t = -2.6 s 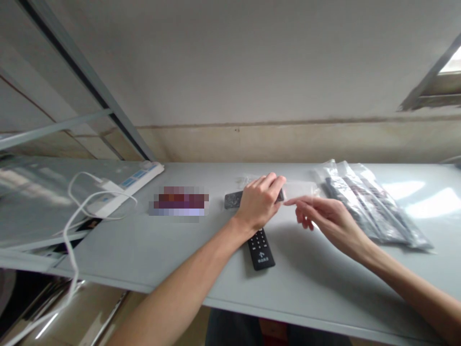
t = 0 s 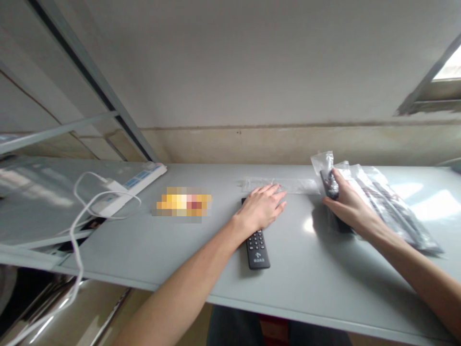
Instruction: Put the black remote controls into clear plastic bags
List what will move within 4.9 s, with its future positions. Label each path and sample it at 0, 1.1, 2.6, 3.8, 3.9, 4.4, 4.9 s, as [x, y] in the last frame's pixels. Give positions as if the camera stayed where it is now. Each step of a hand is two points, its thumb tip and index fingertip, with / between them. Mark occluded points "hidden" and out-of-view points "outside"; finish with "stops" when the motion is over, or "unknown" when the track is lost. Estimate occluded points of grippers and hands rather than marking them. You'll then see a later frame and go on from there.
black remote control: [335, 197] [345, 198] stops
clear plastic bag: [331, 188] [342, 193] stops
clear plastic bag: [282, 185] [282, 185] [280, 167] [290, 172] [291, 172] [289, 169] [279, 179]
left hand: [284, 203]/[286, 195] [279, 196]/[281, 196] [284, 198]/[285, 203] [265, 182]/[283, 167] [265, 181]/[283, 167] [266, 179]/[280, 167] [261, 183]/[273, 170]
right hand: [322, 197]/[326, 166] [296, 210]/[283, 202] [315, 191]/[307, 167] [305, 194]/[307, 165] [306, 191]/[307, 167] [306, 193]/[319, 160] [303, 195]/[308, 163]

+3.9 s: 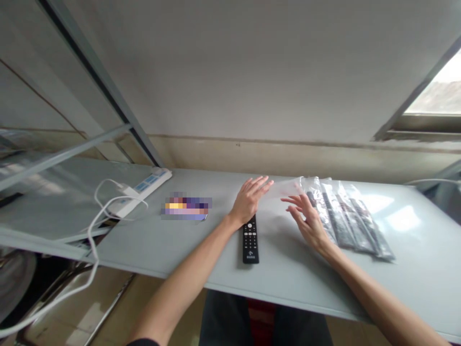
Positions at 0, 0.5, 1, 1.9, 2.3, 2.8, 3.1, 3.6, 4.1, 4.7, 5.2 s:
clear plastic bag: [279, 188] [277, 186] [269, 193] [255, 197] [251, 196] stops
left hand: [258, 194]/[273, 182] [259, 192]/[270, 182] [255, 194]/[265, 183] [269, 198]/[273, 188] [266, 197]/[271, 197] [268, 199]/[269, 199] [270, 199]/[271, 199] [269, 202]/[273, 199] [271, 203]/[269, 200] [275, 205]/[274, 199] [275, 206]/[272, 205]
right hand: [289, 206]/[291, 185] [289, 207]/[300, 181] [286, 208]/[291, 184] [289, 209]/[279, 204] [287, 213]/[273, 201] [285, 214]/[270, 205] [285, 215]/[270, 205] [283, 216]/[269, 207] [286, 216]/[270, 207] [287, 213]/[273, 200] [288, 212]/[272, 203]

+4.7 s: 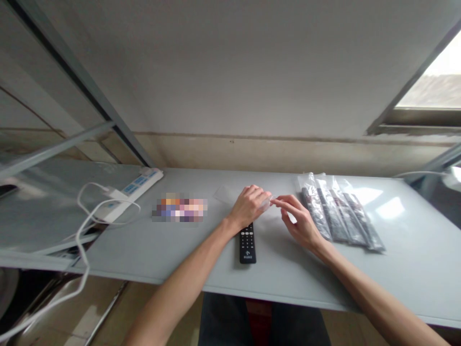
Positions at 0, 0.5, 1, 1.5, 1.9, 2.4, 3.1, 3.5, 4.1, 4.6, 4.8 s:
clear plastic bag: [245, 198] [244, 197] [245, 198] [245, 198] [247, 200] [248, 199] [248, 200] [248, 196] [250, 199] [267, 197] [251, 199]
left hand: [271, 203]/[271, 198] [271, 205]/[268, 203] [272, 206]/[269, 200] [270, 203]/[269, 204] [271, 205]/[269, 205] [269, 205]/[270, 206] [268, 206]/[274, 201] [263, 201]/[270, 199] [262, 202]/[272, 198] [253, 196]/[264, 189] [263, 201]/[271, 193]
right hand: [284, 211]/[269, 200] [285, 211]/[268, 203] [282, 213]/[268, 203] [281, 214]/[267, 204] [276, 217]/[263, 210] [277, 218]/[262, 213] [276, 215]/[272, 219] [274, 218]/[271, 221] [277, 215]/[273, 217] [294, 201]/[288, 198] [282, 209]/[275, 206]

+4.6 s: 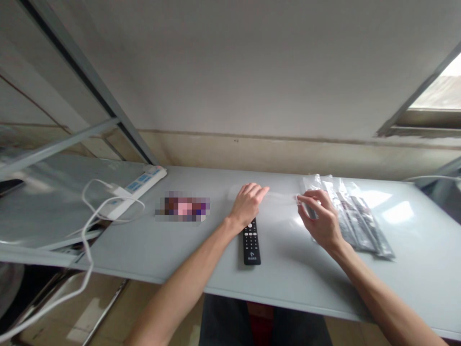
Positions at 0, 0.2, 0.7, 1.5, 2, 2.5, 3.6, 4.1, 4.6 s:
black remote control: [251, 238] [251, 238] [251, 238] [251, 238] [251, 238] [251, 238] [275, 245] [306, 209] hidden
clear plastic bag: [272, 198] [255, 199] [250, 199] [245, 202] [242, 202] [245, 203] [248, 200] stops
left hand: [258, 197]/[269, 190] [268, 202]/[276, 194] [270, 203]/[276, 196] [278, 213]/[276, 207] [278, 214]/[275, 212] [279, 215]/[272, 213] [269, 204]/[272, 204] [264, 199]/[268, 199] [271, 201]/[275, 199]
right hand: [300, 204]/[294, 200] [287, 211]/[281, 208] [283, 216]/[274, 213] [277, 225]/[265, 213] [274, 227]/[262, 219] [278, 224]/[265, 219] [278, 250]/[271, 234] [314, 187]/[311, 184] unknown

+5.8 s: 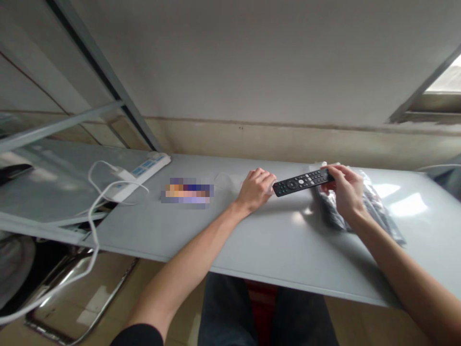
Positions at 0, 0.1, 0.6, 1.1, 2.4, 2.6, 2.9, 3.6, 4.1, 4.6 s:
black remote control: [305, 181] [304, 184] [305, 181] [300, 191] [290, 188] [279, 191] [272, 194] [253, 190] [249, 188] [249, 189]
clear plastic bag: [246, 185] [243, 184] [246, 185] [245, 188] [251, 195] [253, 194] stops
left hand: [272, 186]/[274, 185] [272, 186]/[275, 185] [274, 188]/[274, 185] [277, 192]/[276, 191] [275, 196]/[276, 190] [277, 196]/[278, 190] [282, 197]/[281, 194] [283, 196]/[281, 196] [284, 196]/[281, 199] [286, 202]/[292, 194]
right hand: [327, 167]/[321, 169] [326, 170]/[322, 172] [330, 174]/[327, 176] [315, 187]/[318, 183] [309, 182]/[318, 185] [299, 192]/[303, 195] [291, 197]/[295, 203] [287, 204]/[289, 213] [280, 213]/[290, 224] [285, 208]/[292, 220]

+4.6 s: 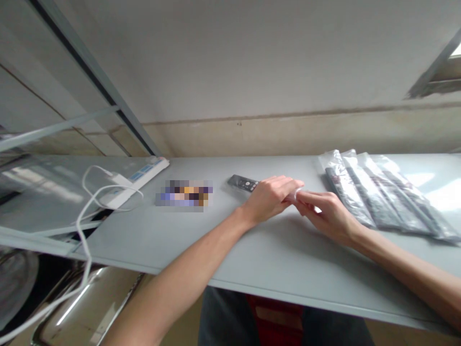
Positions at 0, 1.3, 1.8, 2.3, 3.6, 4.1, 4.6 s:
black remote control: [252, 186] [281, 201] [309, 189] [323, 184] stops
clear plastic bag: [258, 188] [285, 191] [303, 181] [318, 177] [320, 185] stops
left hand: [296, 197]/[303, 187] [278, 185]/[283, 179] [289, 201]/[307, 193] [285, 196]/[290, 199] [272, 200]/[270, 198] [273, 203]/[269, 198] [272, 204]/[268, 197]
right hand: [295, 203]/[305, 218] [290, 208]/[278, 180] [303, 191]/[293, 184] [319, 197]/[295, 182] [317, 176]/[319, 162] stops

